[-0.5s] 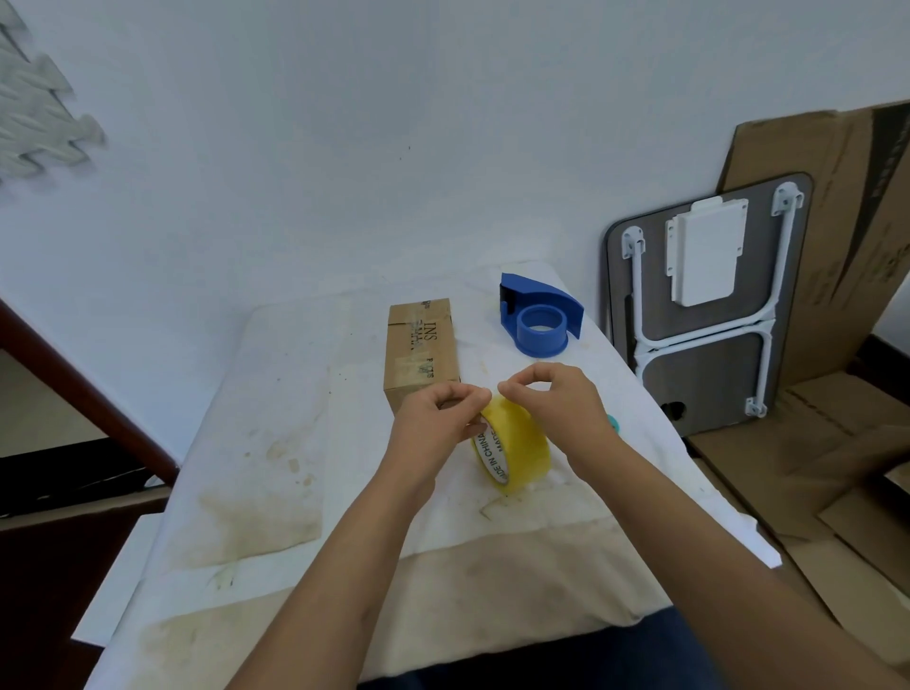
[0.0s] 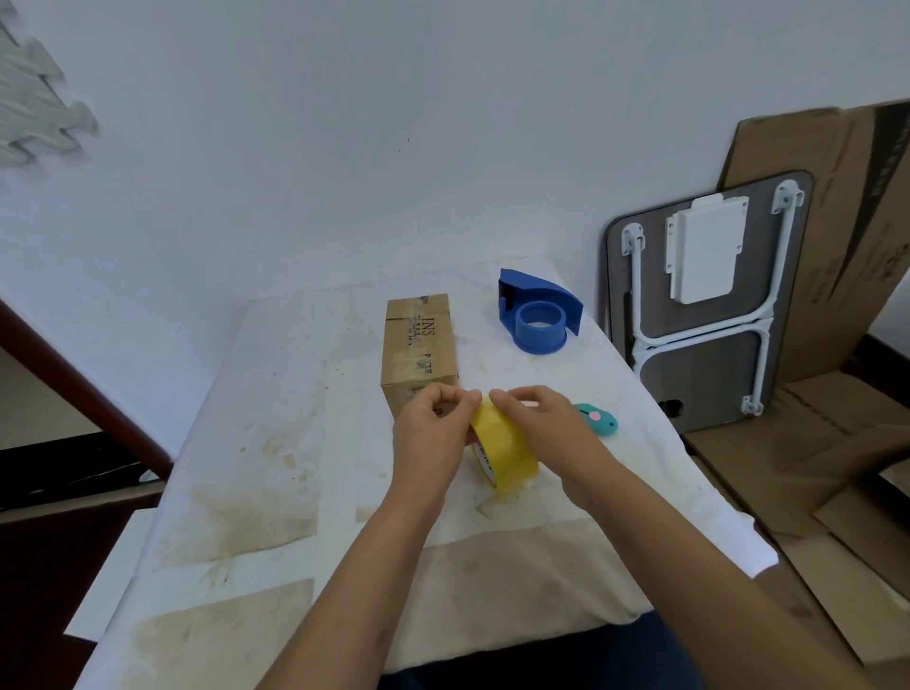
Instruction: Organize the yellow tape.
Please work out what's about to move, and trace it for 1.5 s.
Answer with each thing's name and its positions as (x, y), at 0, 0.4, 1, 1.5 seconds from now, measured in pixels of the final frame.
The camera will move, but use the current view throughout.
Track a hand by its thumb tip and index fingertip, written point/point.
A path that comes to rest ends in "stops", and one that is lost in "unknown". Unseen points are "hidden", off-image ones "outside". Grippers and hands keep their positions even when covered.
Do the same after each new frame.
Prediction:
yellow tape roll: (503, 447) (502, 452) (583, 368) (597, 404)
left hand: (473, 391)/(474, 403) (471, 401)/(464, 395) (475, 390)/(487, 380) (479, 400)/(488, 390)
right hand: (492, 386)/(504, 387) (494, 403)/(498, 382) (571, 375)/(571, 352) (589, 421)/(574, 397)

